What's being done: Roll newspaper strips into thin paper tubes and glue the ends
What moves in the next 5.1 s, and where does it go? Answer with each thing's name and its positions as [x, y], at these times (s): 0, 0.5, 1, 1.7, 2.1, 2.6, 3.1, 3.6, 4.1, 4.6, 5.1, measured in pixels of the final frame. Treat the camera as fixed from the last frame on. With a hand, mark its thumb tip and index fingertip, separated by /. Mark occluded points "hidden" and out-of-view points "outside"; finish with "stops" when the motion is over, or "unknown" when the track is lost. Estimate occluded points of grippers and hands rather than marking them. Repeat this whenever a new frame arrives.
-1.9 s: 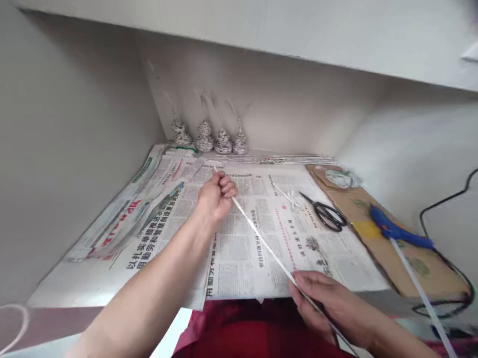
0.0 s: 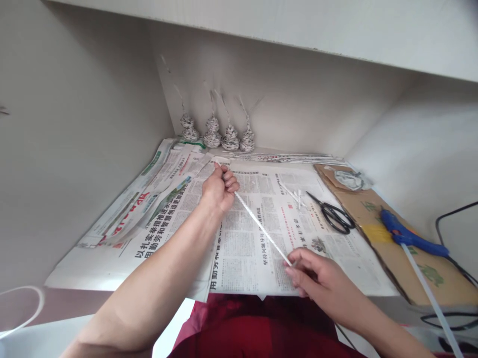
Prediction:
left hand: [221, 163]/[225, 170] [222, 164]/[224, 171] [225, 165]/[227, 172] [224, 165]/[226, 172] [224, 166]/[226, 172] [225, 166]/[227, 173] [229, 169]/[231, 175] [229, 168]/[233, 175] [233, 168]/[236, 175] [234, 167]/[239, 175] [247, 167]/[250, 175]
right hand: [290, 267]/[292, 273] [315, 280]/[318, 317] [297, 265]/[290, 285] [282, 262]/[288, 265] [298, 267]/[299, 296] [289, 257]/[295, 283] [275, 239]/[277, 260] [258, 218]/[259, 234] [257, 214]/[255, 227] [252, 211]/[257, 222] [264, 208]/[268, 225]

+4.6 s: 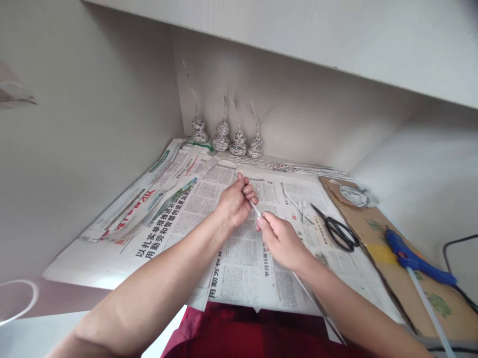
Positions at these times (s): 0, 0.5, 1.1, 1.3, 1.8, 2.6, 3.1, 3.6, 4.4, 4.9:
thin rolled paper tube: [282, 255] [285, 256] [293, 258] [296, 258] [296, 260] [297, 260] stops
left hand: [243, 173]/[248, 182] [257, 175]/[260, 183] [263, 184]/[265, 184] [266, 189]/[265, 187] [267, 191]/[269, 191] [267, 193]/[268, 194] [269, 194]/[272, 197] stops
right hand: [259, 220]/[262, 232] [271, 218]/[274, 236] [275, 219]/[271, 233] [279, 219]/[279, 235] [278, 219]/[276, 233] [275, 217]/[280, 233] [280, 215]/[276, 229] [278, 218]/[275, 232] [282, 214]/[278, 227] [275, 219]/[274, 229]

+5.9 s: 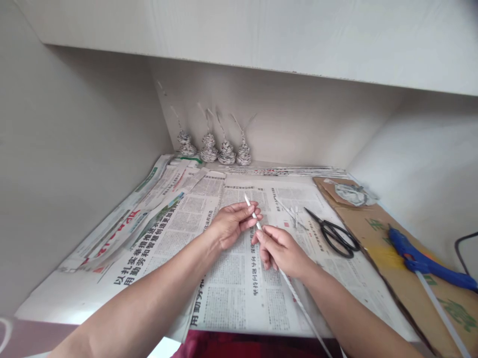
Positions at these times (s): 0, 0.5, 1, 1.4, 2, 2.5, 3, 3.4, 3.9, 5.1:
thin rolled paper tube: [283, 273] [282, 273] [280, 277] [279, 279] [281, 275] [292, 297] [288, 301] [293, 308] [292, 305] [291, 303]
blue hot glue gun: [423, 262] [423, 262] [423, 262] [423, 262] [423, 262] [419, 260] [442, 248] [356, 248] hidden [319, 255]
left hand: [254, 209]/[257, 205] [256, 213]/[257, 207] [260, 216]/[260, 212] [262, 218]/[261, 213] [258, 216]/[259, 215] [262, 221]/[263, 218] [265, 224]/[263, 218] [270, 229]/[269, 223] stops
right hand: [258, 231]/[256, 243] [265, 224]/[263, 228] [257, 216]/[261, 214] [255, 206]/[260, 211] [269, 216]/[272, 221] [443, 282]/[423, 255] [446, 258]/[430, 248] [353, 271]/[353, 285] unknown

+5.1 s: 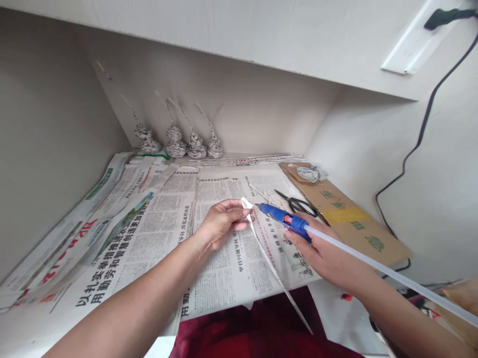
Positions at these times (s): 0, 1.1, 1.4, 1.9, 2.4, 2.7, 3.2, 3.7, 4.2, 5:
thin rolled paper tube: [272, 266] [275, 263] [271, 255] [282, 258] [280, 259] [282, 260] [282, 257] [278, 260] stops
blue hot glue gun: [288, 221] [344, 215] [359, 213] stops
left hand: [250, 212]/[248, 206] [250, 210]/[247, 207] [245, 207]/[243, 203] [249, 211]/[248, 206] [248, 209]/[246, 205] [248, 209]/[245, 206] [248, 209]/[246, 206] [248, 208]/[244, 208] [243, 204]/[244, 201] [244, 204]/[244, 203]
right hand: [293, 231]/[284, 220] [308, 217]/[306, 218] [249, 231]/[253, 241] [262, 227]/[260, 242] [261, 228]/[260, 243] [262, 225]/[261, 244] [259, 228]/[259, 243] stops

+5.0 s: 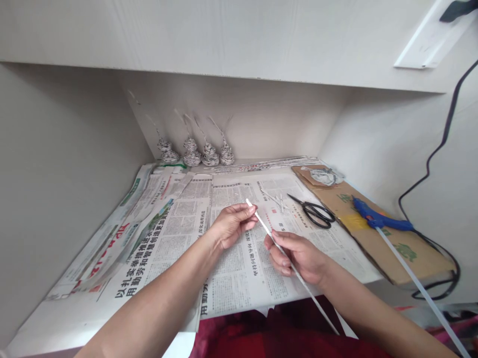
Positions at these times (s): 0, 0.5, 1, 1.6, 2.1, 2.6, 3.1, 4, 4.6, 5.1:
thin rolled paper tube: [291, 264] [290, 261] [291, 262] [348, 236] [284, 162] hidden hidden hidden hidden hidden
newspaper strip with green picture: [142, 232] [142, 232] [142, 232] [142, 232] [142, 232] [142, 232] [142, 232] [203, 203] [209, 249] [217, 331]
left hand: [255, 209]/[256, 208] [254, 207]/[255, 206] [250, 203]/[253, 203] [224, 187]/[220, 192] [223, 187]/[225, 196] [230, 189]/[229, 196] [216, 185]/[216, 189] [226, 192]/[230, 185] [187, 267]/[180, 265] unknown
right hand: [274, 231]/[269, 247] [273, 233]/[266, 248] [278, 235]/[273, 255] [328, 192]/[327, 200] [286, 158]/[282, 161] [258, 178]/[262, 179] [267, 192]/[272, 203] [262, 200]/[261, 206] [272, 187]/[269, 189] [267, 195]/[262, 198]

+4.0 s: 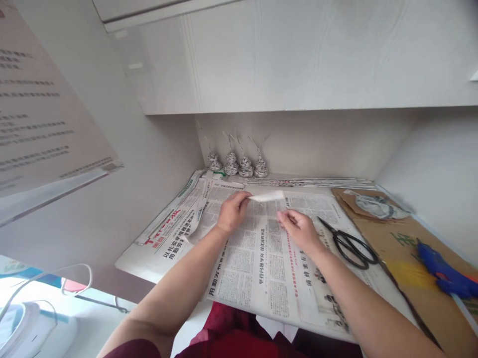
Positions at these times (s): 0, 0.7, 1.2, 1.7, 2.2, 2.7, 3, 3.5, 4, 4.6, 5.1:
newspaper strip with green picture: [224, 205] [222, 242] [212, 302] [235, 305] [251, 293] [267, 271] [260, 267] [254, 271] [242, 270] stops
crumpled gray cloth: [378, 207] [378, 207] [378, 207] [378, 207] [378, 207] [378, 207] [378, 207] [362, 200] [339, 193] [279, 220] [327, 196]
left hand: [247, 201]/[252, 196] [206, 251]/[202, 249] unknown
right hand: [279, 214]/[279, 221] [294, 205]/[291, 207] [287, 211]/[282, 214] [278, 218]/[272, 222] [272, 227]/[274, 232] [291, 210]/[288, 216] [306, 203]/[307, 213] [363, 203]/[365, 204] [341, 185]/[341, 189] [287, 223]/[277, 212] [333, 193]/[335, 190]

